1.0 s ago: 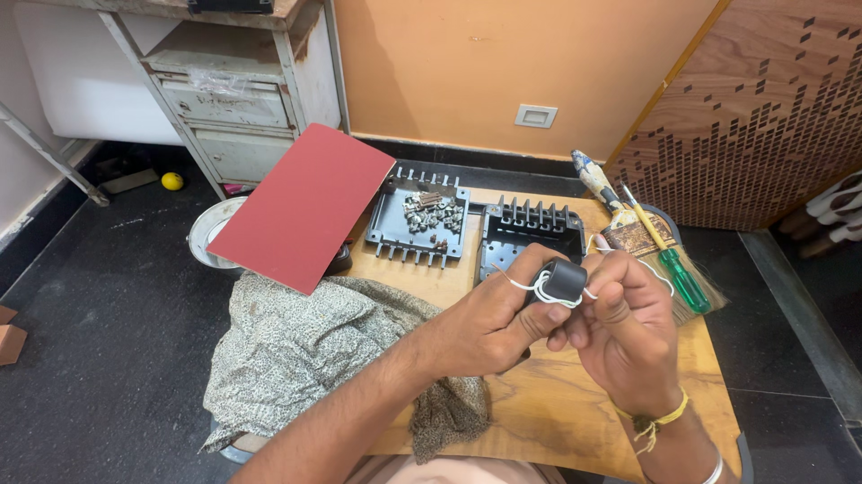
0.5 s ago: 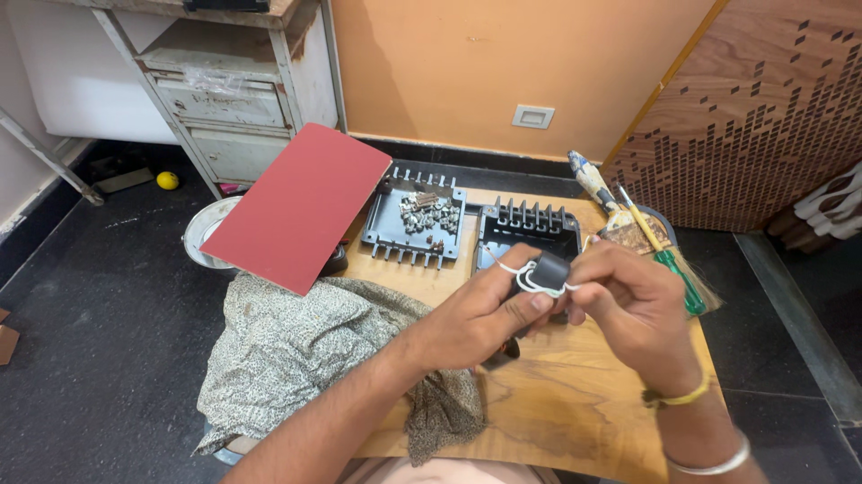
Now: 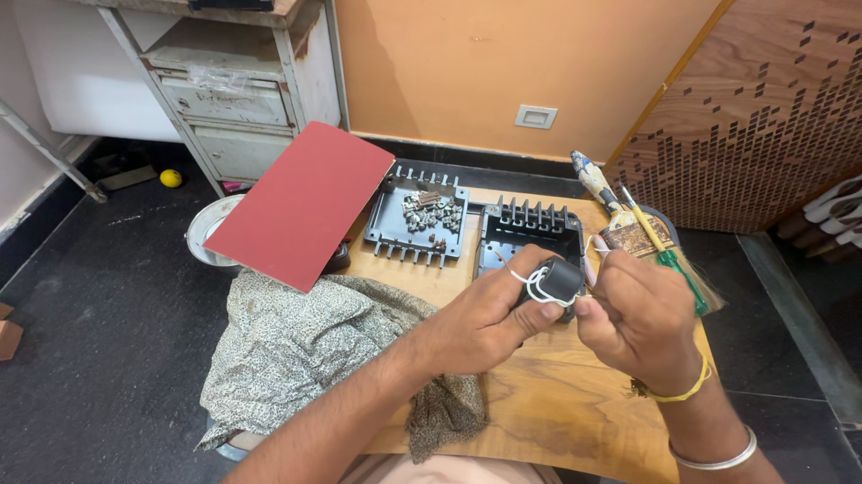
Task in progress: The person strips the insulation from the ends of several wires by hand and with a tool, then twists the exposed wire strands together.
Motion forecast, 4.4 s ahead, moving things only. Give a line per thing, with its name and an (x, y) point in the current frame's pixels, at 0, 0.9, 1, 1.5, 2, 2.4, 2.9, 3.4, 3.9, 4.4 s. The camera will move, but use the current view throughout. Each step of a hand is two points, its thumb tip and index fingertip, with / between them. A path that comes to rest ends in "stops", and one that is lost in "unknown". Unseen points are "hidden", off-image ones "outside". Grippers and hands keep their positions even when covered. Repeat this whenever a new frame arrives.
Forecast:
black cylindrical component with white wires: (559, 281) (559, 288) (562, 292) (553, 275) (560, 275) (552, 282) (532, 243) (520, 224) (526, 233) (518, 225)
left hand: (560, 306)/(565, 281) (564, 312)/(560, 285) (565, 321)/(565, 295) (560, 300)/(556, 263) (567, 299)/(564, 268) (561, 300)/(558, 277) (530, 260)/(509, 222) (513, 249)/(493, 222) (536, 247)/(508, 225) (527, 236)/(498, 223)
right hand: (576, 295)/(606, 307) (577, 294)/(572, 312) (580, 297)/(562, 318) (599, 290)/(581, 301) (611, 272)/(595, 291) (577, 283)/(563, 291) (533, 271)/(557, 260) (534, 237)/(536, 262) (553, 291)/(555, 288) (544, 283)/(547, 277)

